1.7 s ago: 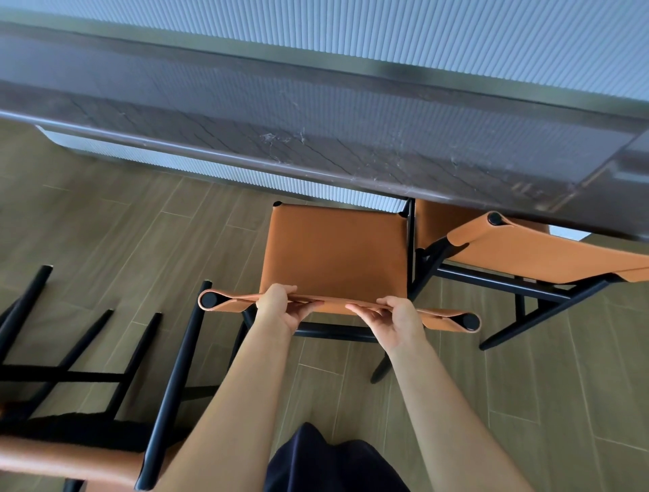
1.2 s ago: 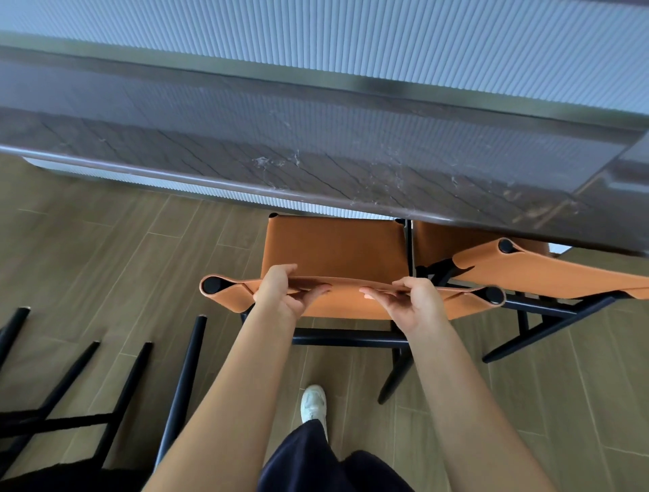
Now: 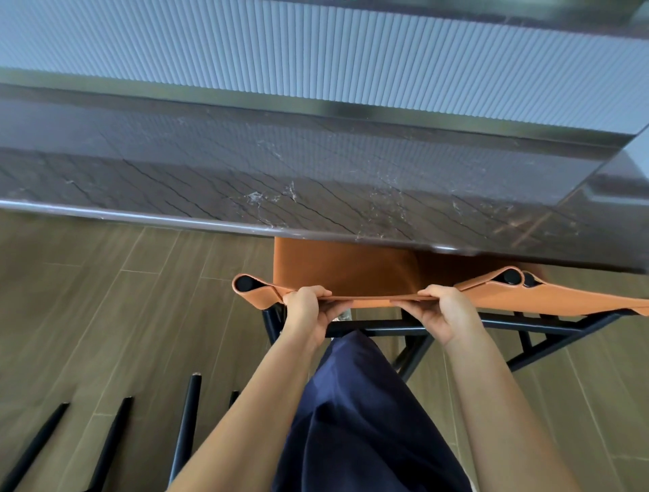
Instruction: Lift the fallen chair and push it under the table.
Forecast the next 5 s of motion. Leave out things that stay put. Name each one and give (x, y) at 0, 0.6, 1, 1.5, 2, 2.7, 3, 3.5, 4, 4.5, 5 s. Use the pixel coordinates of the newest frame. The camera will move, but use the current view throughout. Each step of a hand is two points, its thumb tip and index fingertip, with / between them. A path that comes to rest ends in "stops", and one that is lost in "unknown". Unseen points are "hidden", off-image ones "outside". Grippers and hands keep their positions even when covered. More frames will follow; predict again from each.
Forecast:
orange leather chair with black legs: (355, 289) (351, 275) (348, 275) (351, 278) stops
left hand: (330, 296)/(322, 285) (317, 264)/(312, 256) (314, 261)/(305, 252) (316, 251)/(311, 252) (318, 314)/(317, 299) outside outside unknown
right hand: (416, 293)/(419, 283) (387, 271)/(391, 263) (383, 265)/(386, 258) (391, 257)/(390, 261) (399, 293)/(386, 293) outside outside unknown

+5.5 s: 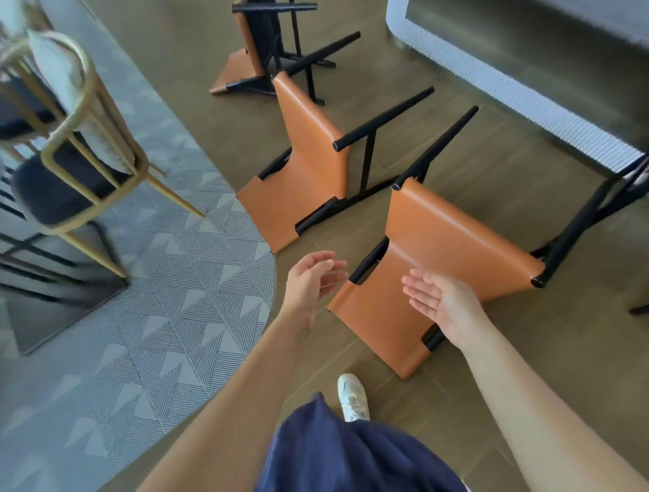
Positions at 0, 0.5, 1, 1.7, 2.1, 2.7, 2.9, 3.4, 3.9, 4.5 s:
orange leather chair with black legs: (431, 259) (431, 259) (431, 259) (431, 259) (431, 259) (431, 259) (431, 259) (431, 259) (412, 282) (413, 276)
left hand: (328, 264)/(334, 256) (335, 248)/(342, 245) (332, 271)/(339, 269) (350, 307)/(355, 308) (350, 312)/(355, 312) (346, 321)/(347, 322) (346, 322)/(345, 322) (344, 320)/(344, 318) (345, 321)/(347, 318) (337, 318)/(339, 315)
right hand: (422, 275)/(410, 273) (401, 286)/(391, 278) (387, 310)/(383, 303) (384, 339)/(382, 331) (383, 341)/(383, 335) (376, 352)/(374, 347) (374, 355)/(372, 352) (378, 352)/(378, 352) (379, 350)/(378, 349) (374, 354)/(375, 352)

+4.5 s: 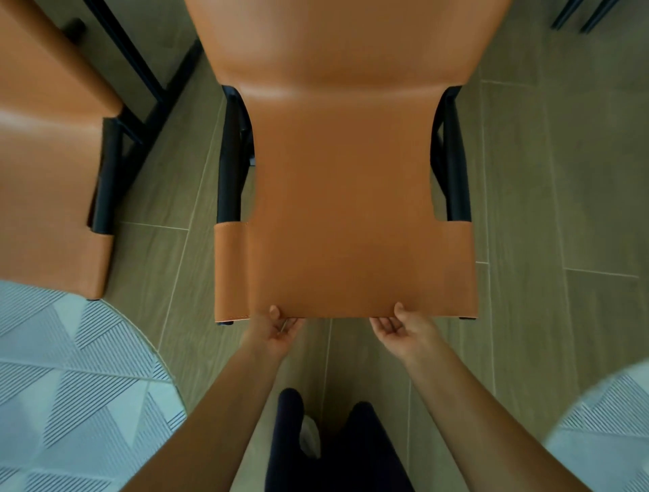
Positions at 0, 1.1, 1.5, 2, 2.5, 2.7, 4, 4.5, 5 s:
orange leather chair with black legs: (345, 122) outside outside outside outside outside outside outside outside
left hand: (282, 308)/(281, 299) outside outside outside outside outside outside outside outside
right hand: (388, 305)/(388, 302) outside outside unknown

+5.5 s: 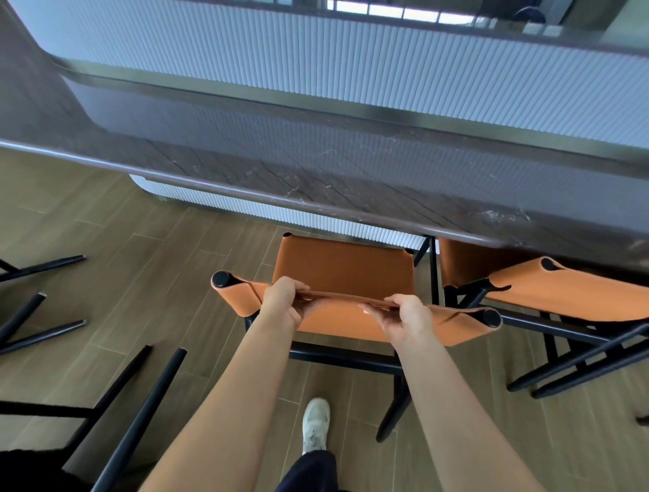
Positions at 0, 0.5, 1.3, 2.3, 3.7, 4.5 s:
orange leather chair with black legs: (345, 301) (348, 287) (349, 280) (366, 274) (361, 275) (286, 312)
left hand: (309, 294)/(305, 286) (320, 238)/(320, 235) (317, 233)/(316, 225) (332, 222)/(329, 214) (335, 214)/(331, 221) (293, 266)/(301, 258)
right hand: (381, 302)/(390, 293) (387, 248)/(392, 242) (387, 242)/(391, 236) (385, 232)/(390, 224) (393, 228)/(394, 240) (376, 250)/(363, 251)

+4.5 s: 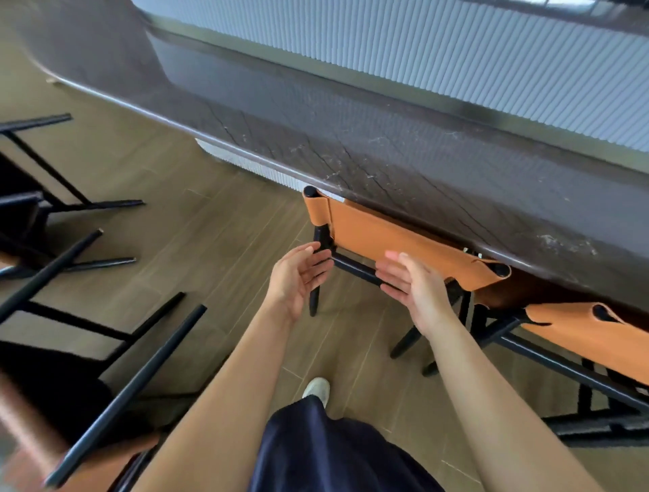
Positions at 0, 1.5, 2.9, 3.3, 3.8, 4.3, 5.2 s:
left hand: (309, 255)/(319, 248) outside outside outside outside outside outside
right hand: (397, 256)/(384, 254) outside outside outside outside outside outside

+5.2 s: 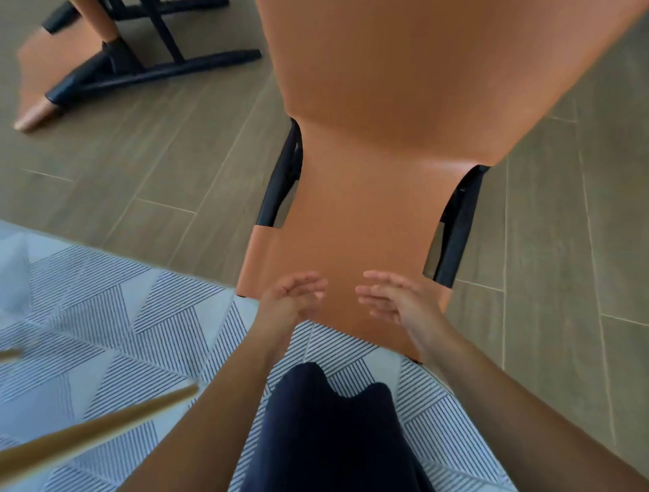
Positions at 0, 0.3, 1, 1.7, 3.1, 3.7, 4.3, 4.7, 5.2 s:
orange leather chair with black legs: (385, 152) (385, 152) (385, 152) (374, 180) (427, 87) outside outside outside outside
left hand: (319, 298)/(318, 277) (318, 295)/(319, 278) (308, 324)/(326, 295) (297, 319)/(318, 288) (325, 278)/(374, 230) (386, 40)/(427, 8) outside outside outside
right hand: (372, 285)/(362, 276) (358, 285)/(350, 275) (344, 329)/(336, 298) (350, 334)/(336, 297) (442, 327)/(402, 252) (577, 72)/(494, 5) outside outside outside

